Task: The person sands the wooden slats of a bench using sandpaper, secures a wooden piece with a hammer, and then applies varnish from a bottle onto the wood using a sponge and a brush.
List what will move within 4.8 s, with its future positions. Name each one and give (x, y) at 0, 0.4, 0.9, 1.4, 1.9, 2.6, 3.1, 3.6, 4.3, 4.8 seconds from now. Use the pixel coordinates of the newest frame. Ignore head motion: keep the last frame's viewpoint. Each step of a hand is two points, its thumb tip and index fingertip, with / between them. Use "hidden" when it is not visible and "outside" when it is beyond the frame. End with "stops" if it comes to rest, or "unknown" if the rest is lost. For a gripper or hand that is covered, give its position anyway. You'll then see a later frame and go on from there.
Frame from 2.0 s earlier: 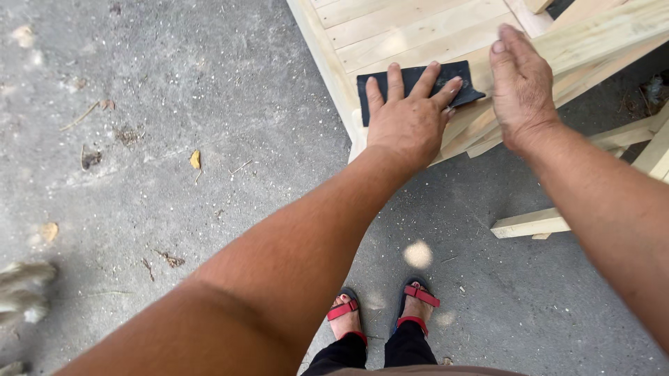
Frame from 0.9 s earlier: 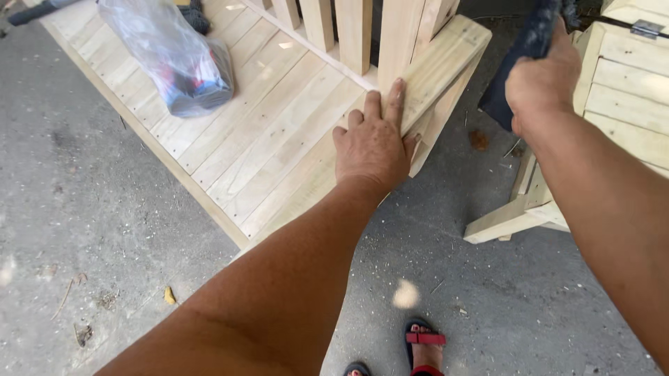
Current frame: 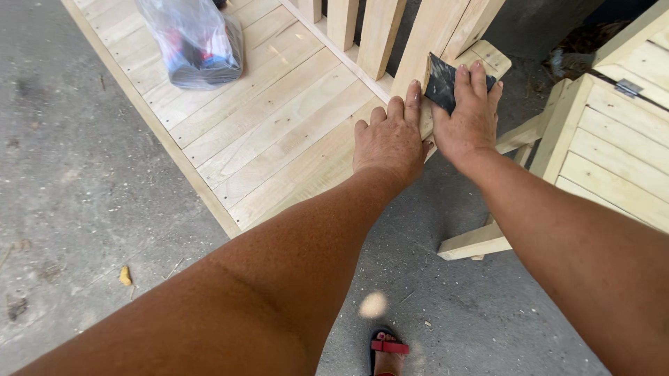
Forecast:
dark folded sandpaper: (456, 86) (439, 149) (376, 169) (371, 191) (247, 148) (268, 189) (234, 152) (253, 182) (228, 131) (243, 138)
left hand: (430, 147)/(413, 84) (389, 232)/(352, 167) (296, 229)/(291, 243) (288, 229)/(290, 237) (193, 142)/(264, 136) (281, 194)/(264, 206) (250, 165)/(217, 156) (267, 185)/(236, 180) (244, 137)/(222, 130) (210, 114)/(216, 121)
right hand: (430, 107)/(465, 65) (413, 173)/(433, 123) (363, 203)/(364, 158) (362, 222)/(361, 173) (226, 118)/(247, 128) (274, 112)/(288, 95) (287, 137)/(302, 110) (294, 144)/(308, 118) (292, 135)/(307, 109) (288, 137)/(303, 111)

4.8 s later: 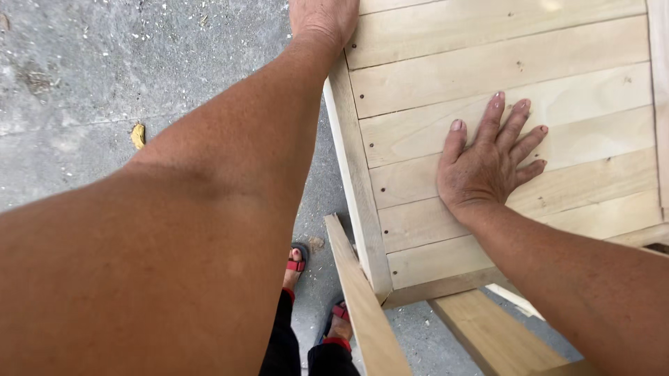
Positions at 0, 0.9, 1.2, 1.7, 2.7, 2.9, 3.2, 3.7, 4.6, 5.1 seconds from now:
dark folded sandpaper: (386, 85) (421, 143) (387, 42) (403, 174) (368, 149) (363, 146) (353, 139) (348, 210) (368, 145) (384, 92)
left hand: outside/(344, 8) (438, 157)/(410, 106) (410, 69)/(378, 29) (422, 178)/(387, 131) (379, 6)/(372, 16) unknown
right hand: (452, 128)/(500, 95) (487, 83)/(537, 65) (452, 69)/(505, 45) (454, 76)/(508, 52) (443, 78)/(491, 50) (457, 68)/(506, 43) (466, 64)/(517, 38) (444, 69)/(488, 42) (431, 86)/(476, 59) (447, 82)/(492, 58)

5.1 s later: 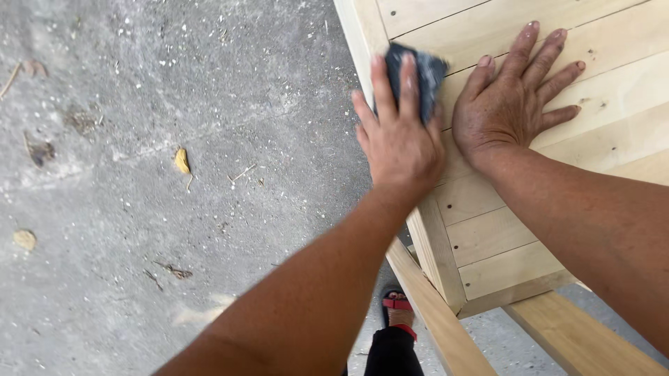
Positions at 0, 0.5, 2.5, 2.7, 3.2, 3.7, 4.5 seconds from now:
dark folded sandpaper: (412, 86) hidden hidden outside outside outside (334, 43)
right hand: (481, 62)/(533, 25) (468, 76)/(513, 33) outside outside outside outside outside

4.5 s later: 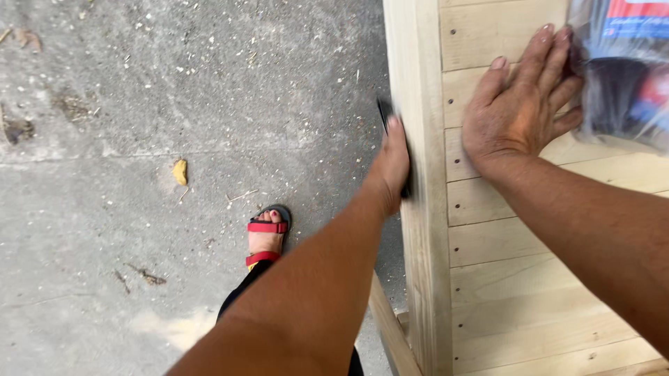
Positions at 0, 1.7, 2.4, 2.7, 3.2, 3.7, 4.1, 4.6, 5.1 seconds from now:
dark folded sandpaper: (393, 141) hidden hidden hidden hidden outside outside outside hidden
left hand: (391, 103)/(397, 113) outside (455, 18)/(396, 2) (456, 24)/(411, 10) outside outside outside outside unknown
right hand: (491, 67)/(547, 29) (493, 108)/(549, 70) (508, 171)/(557, 135) (508, 178)/(558, 145) (471, 72)/(489, 26) outside outside outside (480, 58)/outside

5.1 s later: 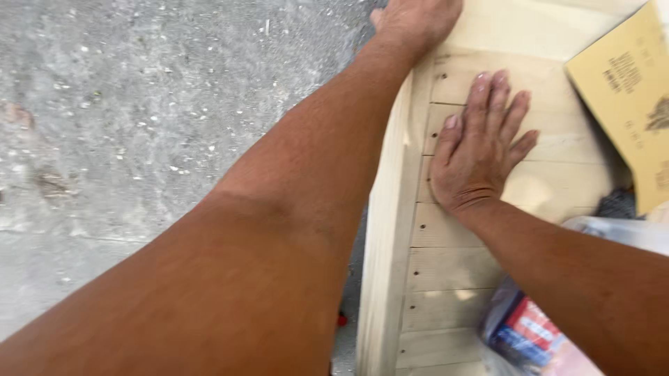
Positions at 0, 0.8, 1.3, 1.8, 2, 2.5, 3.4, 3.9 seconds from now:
dark folded sandpaper: hidden hidden (474, 21) (452, 102) (444, 132) (423, 128) (396, 123) (464, 69)
right hand: (456, 118)/(489, 73) (468, 96)/(506, 49) (487, 82)/(528, 37) (467, 86)/(503, 36) (492, 74)/(534, 26) (487, 104)/(530, 56) (504, 83)/(549, 31) (492, 96)/(524, 50)

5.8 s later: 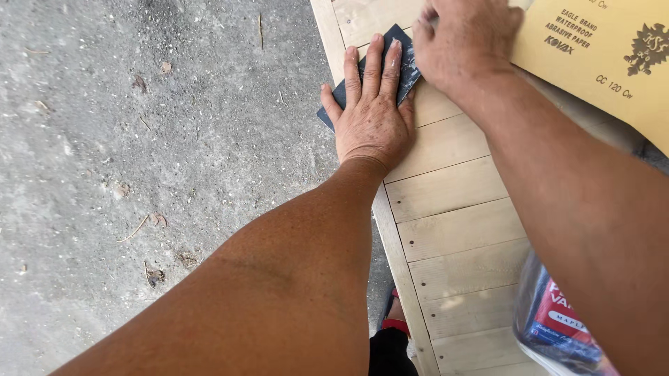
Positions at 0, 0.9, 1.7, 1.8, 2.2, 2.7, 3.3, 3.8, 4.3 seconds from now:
dark folded sandpaper: (371, 81) (374, 95) (485, 340) (484, 346) outside outside outside outside outside
left hand: (408, 95)/(400, 45) (409, 100)/(397, 51) (492, 305)/(504, 328) (519, 325)/(538, 357) outside unknown

